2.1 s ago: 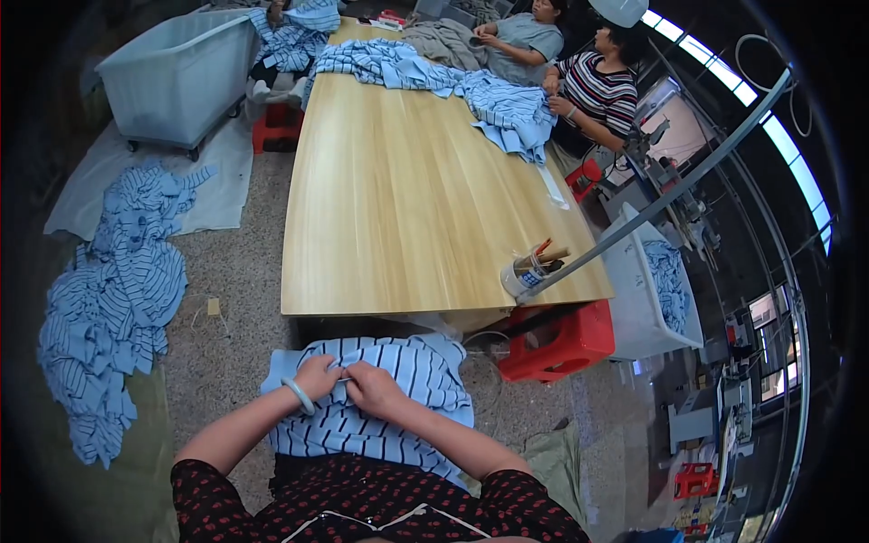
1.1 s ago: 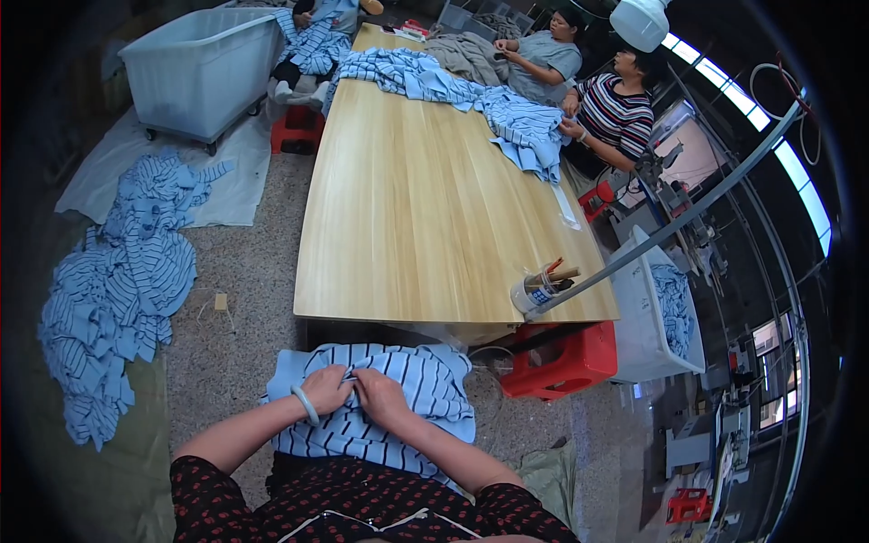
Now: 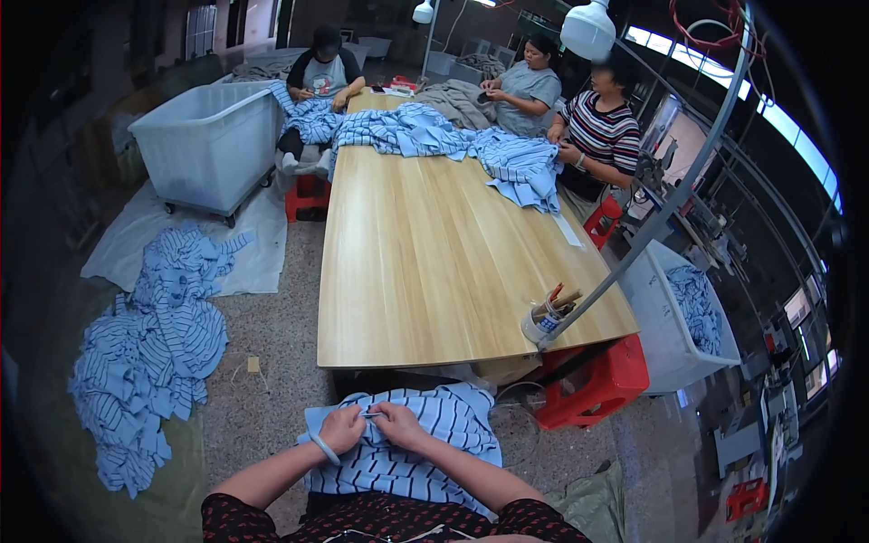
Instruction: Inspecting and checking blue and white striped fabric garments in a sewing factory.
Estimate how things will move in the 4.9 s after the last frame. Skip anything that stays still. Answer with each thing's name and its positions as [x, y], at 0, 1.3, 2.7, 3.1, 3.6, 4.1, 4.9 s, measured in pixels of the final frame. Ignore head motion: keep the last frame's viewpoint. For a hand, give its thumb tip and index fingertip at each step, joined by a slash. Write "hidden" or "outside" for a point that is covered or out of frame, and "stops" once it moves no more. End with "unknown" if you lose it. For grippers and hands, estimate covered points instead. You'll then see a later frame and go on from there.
light blue striped shirt: [414, 432] [398, 434] [407, 431] [409, 439] [403, 426] [401, 433] [395, 433]
left hand: [361, 419]/[356, 421] [388, 443]/[374, 435] [388, 431]/[377, 432] [385, 437]/[377, 439] [384, 426]/[375, 435] [383, 438]/[375, 436] [374, 437]/[369, 436]
right hand: [375, 416]/[372, 412] [395, 459]/[395, 449] [392, 440]/[390, 434] [392, 447]/[389, 441] [393, 432]/[391, 423] [393, 438]/[394, 432] [395, 436]/[392, 432]

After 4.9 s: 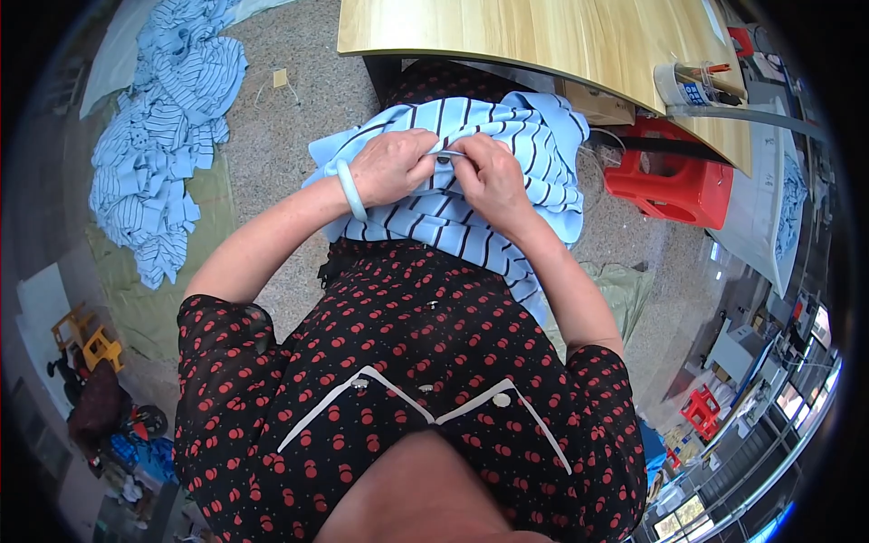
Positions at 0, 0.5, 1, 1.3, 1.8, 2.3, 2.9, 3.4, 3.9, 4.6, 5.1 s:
left hand: [429, 158]/[421, 156] [431, 158]/[422, 154] [475, 166]/[474, 154] [478, 157]/[480, 147] [480, 153]/[469, 157] [482, 163]/[465, 162] [476, 156]/[463, 152] [473, 152]/[465, 155] [463, 152]/[453, 154] [475, 146]/[465, 156] [474, 167]/[462, 164]
right hand: [460, 160]/[458, 154] [483, 180]/[482, 170] [496, 171]/[491, 162] [498, 170]/[492, 163] [498, 169]/[493, 160] [500, 165]/[493, 155] [498, 164]/[489, 151] [504, 168]/[485, 147] [492, 159]/[482, 148] [487, 175]/[482, 154] [489, 176]/[484, 166]

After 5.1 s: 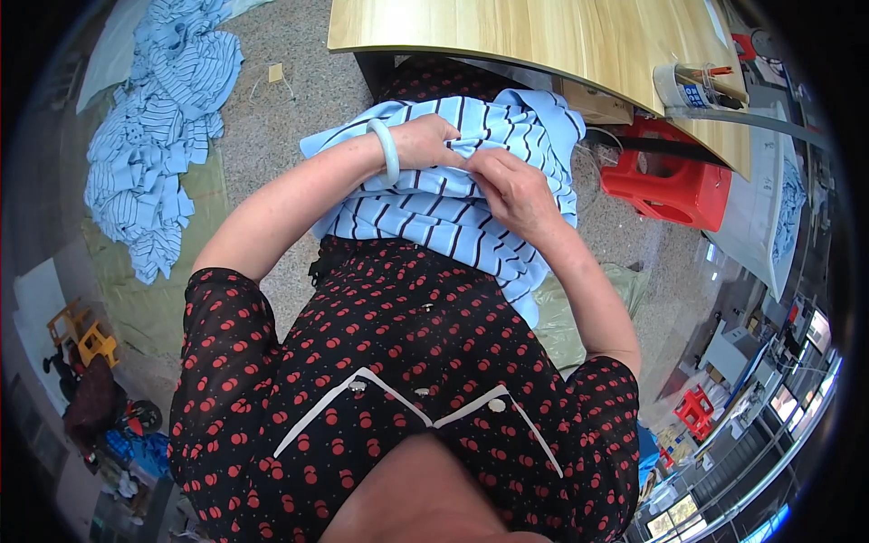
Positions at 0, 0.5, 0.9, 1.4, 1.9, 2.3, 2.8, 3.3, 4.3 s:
left hand: [465, 166]/[454, 163] [461, 173]/[452, 162] [470, 170]/[461, 159] [479, 169]/[470, 158] [477, 159]/[465, 155] [487, 161]/[475, 158] [479, 152]/[463, 160] [480, 169]/[463, 160] [463, 160]/[456, 161]
right hand: [480, 175]/[475, 165] [482, 180]/[471, 171] [488, 186]/[476, 171] [495, 179]/[484, 169] [496, 176]/[488, 163] [500, 176]/[493, 161] [498, 168]/[490, 157] [497, 169]/[488, 156] [495, 160]/[489, 150]

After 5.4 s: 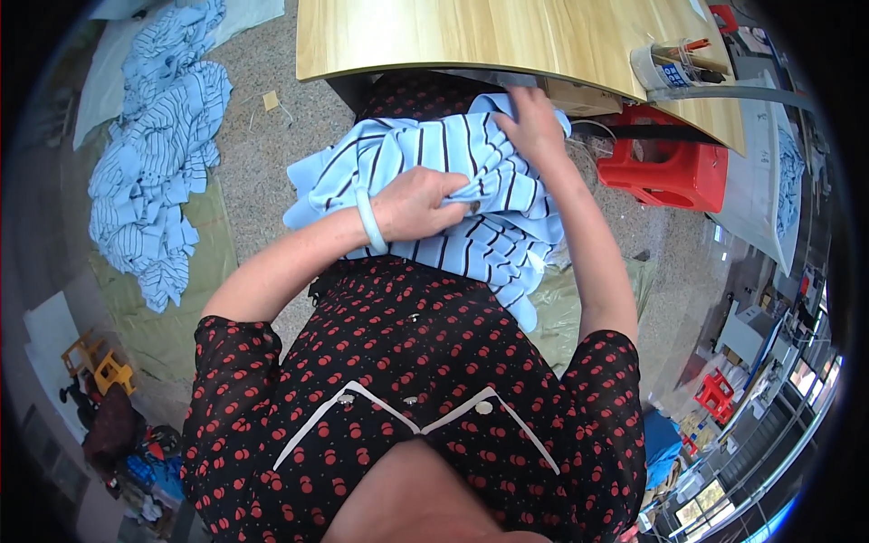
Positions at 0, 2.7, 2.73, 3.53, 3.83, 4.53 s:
light blue striped shirt: [441, 163] [124, 202] stops
left hand: [462, 205]/[453, 204] [422, 203]/[431, 190] [422, 203]/[431, 190] [428, 209]/[437, 201] [440, 217]/[451, 209] [453, 161]/[460, 158]
right hand: [502, 112]/[512, 91] [258, 470]/[240, 432] [259, 470]/[242, 431] [261, 469]/[248, 429] [284, 483]/[266, 440] [362, 360]/[352, 353]

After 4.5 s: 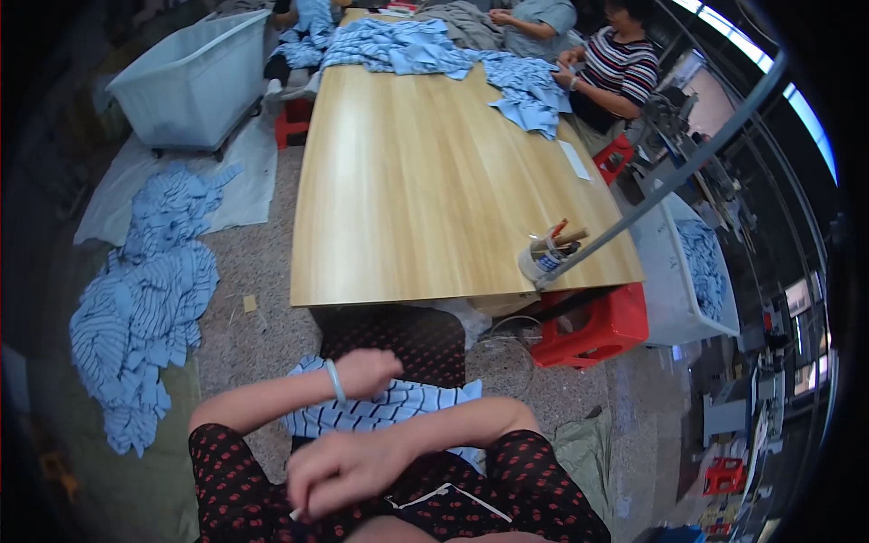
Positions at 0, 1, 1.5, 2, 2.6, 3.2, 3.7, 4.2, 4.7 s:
light blue striped shirt: [394, 410] [394, 410] [394, 410] [377, 414] [386, 396] [376, 405] [365, 406] [359, 397] [352, 395]
left hand: [389, 381]/[395, 378] [554, 534]/[555, 524] outside [318, 369]/[325, 354] [309, 388]/[307, 376] [318, 411]/[316, 395] [305, 355]/[308, 348] [292, 385]/[290, 379] [309, 420]/[308, 411]
right hand: [321, 510]/[313, 507] [373, 403]/[373, 407] [434, 357]/[431, 360] [454, 428]/[452, 398] [521, 382]/[520, 362] [462, 398]/[463, 382] [428, 383]/[428, 378] [358, 399]/[355, 390] [340, 440]/[334, 438]

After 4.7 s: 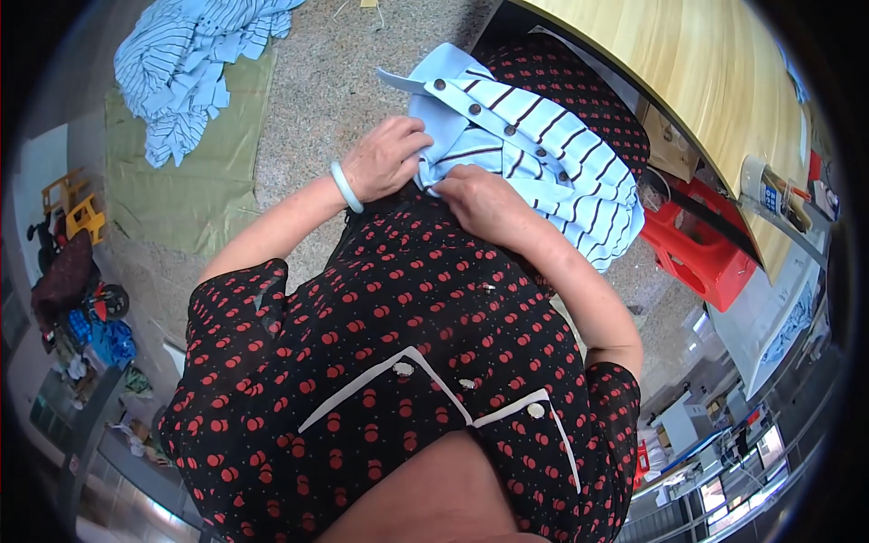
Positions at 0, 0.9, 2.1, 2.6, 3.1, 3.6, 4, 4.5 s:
light blue striped shirt: [523, 156] [511, 152] [532, 150] [529, 155] [530, 158] [532, 162] [534, 168] [540, 169]
left hand: [421, 153]/[424, 140] [373, 121]/[371, 120] [436, 82]/[443, 91] [429, 93]/[431, 96] [435, 111]/[437, 110] [418, 112]/[422, 111] [412, 118]/[406, 117] [406, 112]/[394, 119]
right hand: [451, 196]/[441, 190] [420, 156]/[417, 153] [425, 168]/[423, 163] [406, 146]/[406, 141] [437, 126]/[437, 120] [438, 127]/[436, 117] [429, 128]/[426, 124] [422, 127]/[424, 121]

